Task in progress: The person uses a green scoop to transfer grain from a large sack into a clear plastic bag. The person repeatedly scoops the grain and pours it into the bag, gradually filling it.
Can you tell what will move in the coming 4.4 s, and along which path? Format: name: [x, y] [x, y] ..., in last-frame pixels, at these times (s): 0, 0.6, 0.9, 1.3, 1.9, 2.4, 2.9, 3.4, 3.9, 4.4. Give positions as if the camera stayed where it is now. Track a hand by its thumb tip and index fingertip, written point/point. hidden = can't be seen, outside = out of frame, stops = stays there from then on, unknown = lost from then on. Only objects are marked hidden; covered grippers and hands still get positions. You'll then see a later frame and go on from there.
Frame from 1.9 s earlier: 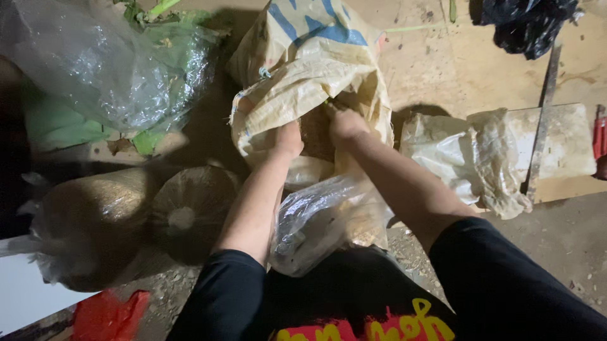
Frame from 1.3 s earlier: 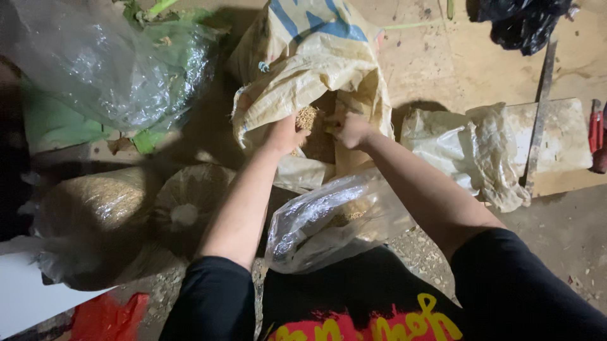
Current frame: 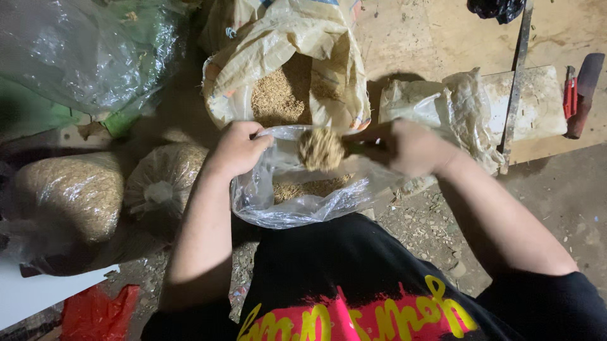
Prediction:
green plastic scoop: [334, 149] [315, 108] [302, 113] [291, 116] [313, 96] [359, 113] [333, 157] [348, 92] [300, 79] [303, 78]
left hand: [272, 137]/[268, 139] [270, 118]/[273, 116] [270, 118]/[270, 108] [274, 122]/[267, 96] [283, 96]/[281, 79] [270, 111]/[269, 103] [222, 193]/[223, 182] [233, 192]/[237, 181] [276, 111]/[276, 109] [286, 82]/[273, 57]
right hand: [362, 153]/[343, 143] [342, 109]/[326, 108] [318, 119]/[310, 114] [307, 128]/[304, 117] [331, 108]/[327, 100] [392, 126]/[376, 119] [376, 157]/[363, 150] [393, 118]/[370, 95] [321, 103]/[312, 93] [306, 95]/[304, 88]

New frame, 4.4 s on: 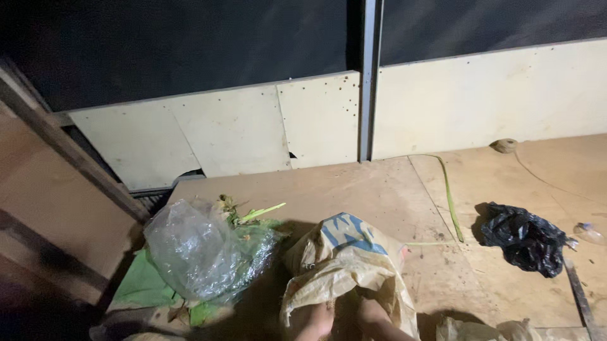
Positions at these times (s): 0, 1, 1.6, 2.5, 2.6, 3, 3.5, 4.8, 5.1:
green plastic scoop: [352, 302] [356, 300] [385, 316] outside [404, 327] [353, 295] hidden [354, 308] [368, 314]
left hand: [337, 303]/[329, 279] [340, 299]/[341, 280] [331, 309]/[333, 299] outside outside [337, 332]/[339, 325] [328, 326]/[333, 307] [320, 314]/[317, 294] [317, 319]/[313, 298]
right hand: [354, 319]/[353, 311] [369, 311]/[365, 304] [412, 327]/[398, 322] outside outside [385, 319]/[381, 310] [366, 306]/[370, 309] [371, 324]/[368, 326] [396, 330]/[385, 323]

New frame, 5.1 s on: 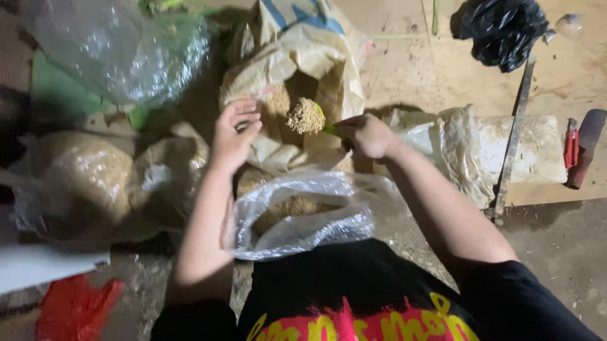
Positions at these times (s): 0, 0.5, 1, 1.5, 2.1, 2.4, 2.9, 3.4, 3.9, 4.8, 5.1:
green plastic scoop: [318, 120] [343, 158] [313, 183] [377, 142] [425, 126] [457, 126] [385, 133] [367, 135] [353, 113] [314, 126] [291, 121]
open clear plastic bag of grain: [311, 212] [309, 203] [308, 193] [318, 193] [315, 192] [320, 199] [308, 198] [314, 198] [299, 199] stops
large woven grain sack with blue letters: [294, 81] [294, 81] [294, 81] [294, 81] [294, 81] [294, 81] [294, 81] [294, 81] [294, 81] [290, 59] [291, 71]
left hand: [262, 128]/[257, 107] [265, 188]/[260, 180] [257, 168]/[255, 164] [263, 202]/[264, 197] [221, 189]/[231, 176] [228, 190]/[212, 160] [259, 216]/[261, 174] [263, 207]/[267, 187] [257, 134]/[249, 134] [258, 144]/[253, 137] [259, 151]/[257, 148]
right hand: [343, 132]/[334, 127] [376, 158]/[362, 161] [358, 182]/[335, 173] [387, 183]/[388, 167] [398, 163]/[399, 159] [424, 162]/[432, 157] [381, 182]/[402, 163] [389, 170]/[391, 159] [377, 140]/[378, 120] [330, 122]/[332, 122] [304, 127]/[306, 126]

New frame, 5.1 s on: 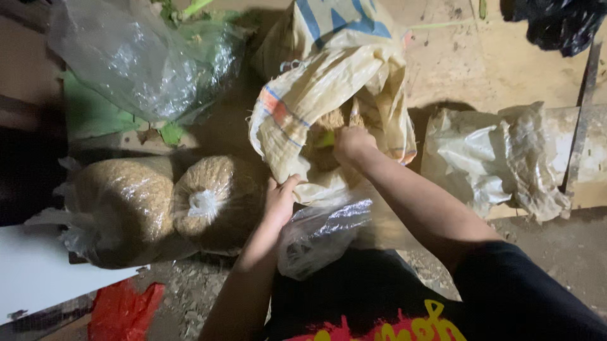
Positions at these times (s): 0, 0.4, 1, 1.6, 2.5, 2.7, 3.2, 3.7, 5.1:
green plastic scoop: [326, 138] [323, 124] [359, 141] [369, 222] [341, 123] [338, 112] [340, 130] [332, 118] hidden
open clear plastic bag of grain: [334, 232] [334, 232] [364, 235] [346, 236] [354, 250] stops
large woven grain sack with blue letters: [332, 95] [336, 98] [336, 119] [336, 119] [329, 96] stops
left hand: [296, 176]/[292, 170] [295, 176]/[280, 163] [338, 215]/[337, 201] [315, 189]/[315, 190] [314, 196]/[284, 165] [310, 190]/[292, 174] [309, 127]/[304, 114] [325, 203]/[310, 181] [325, 127]/[321, 109]
right hand: [341, 145]/[342, 142] [333, 132]/[331, 124] [392, 149]/[380, 139] [416, 232]/[410, 219] [354, 109]/[344, 96] [348, 129]/[347, 112] [343, 132]/[341, 129] [361, 124]/[348, 117] [357, 95]/[352, 79]

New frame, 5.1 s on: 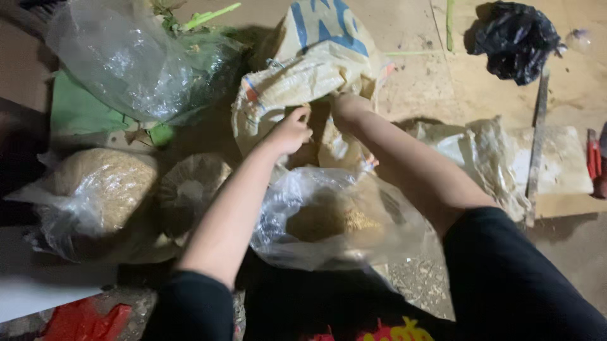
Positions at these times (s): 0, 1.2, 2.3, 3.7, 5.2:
green plastic scoop: hidden [315, 133] [347, 181] [312, 134] [320, 125]
left hand: [308, 131]/[305, 116] [294, 138]/[296, 114] [294, 172]/[288, 176] [273, 166]/[273, 154] [288, 194]/[276, 167]
right hand: [337, 106]/[333, 94] [327, 138]/[319, 130] [389, 181]/[380, 183] [339, 140]/[338, 142] [340, 131]/[337, 125]

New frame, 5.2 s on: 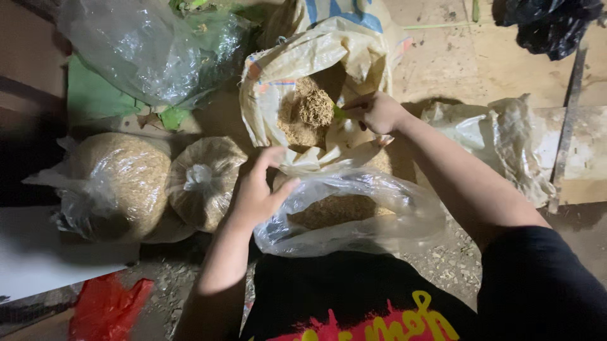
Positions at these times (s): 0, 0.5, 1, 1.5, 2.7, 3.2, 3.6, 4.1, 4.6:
green plastic scoop: [328, 111] [360, 121] [369, 200] [383, 209] [440, 127] [321, 115] [319, 107] [316, 97] [322, 128]
left hand: [294, 181]/[281, 153] [276, 194]/[258, 173] [317, 230]/[319, 217] [280, 286]/[276, 266] [296, 188]/[294, 175] [315, 140]/[313, 130] [305, 108]/[296, 91] [293, 96]/[295, 89] [298, 104]/[294, 85]
right hand: [349, 116]/[346, 111] [397, 125]/[381, 121] [403, 208]/[390, 200] [406, 250]/[410, 235] [453, 174]/[457, 168] [353, 143]/[350, 139] [334, 91]/[332, 82] [332, 115]/[325, 103] [328, 142]/[319, 130]

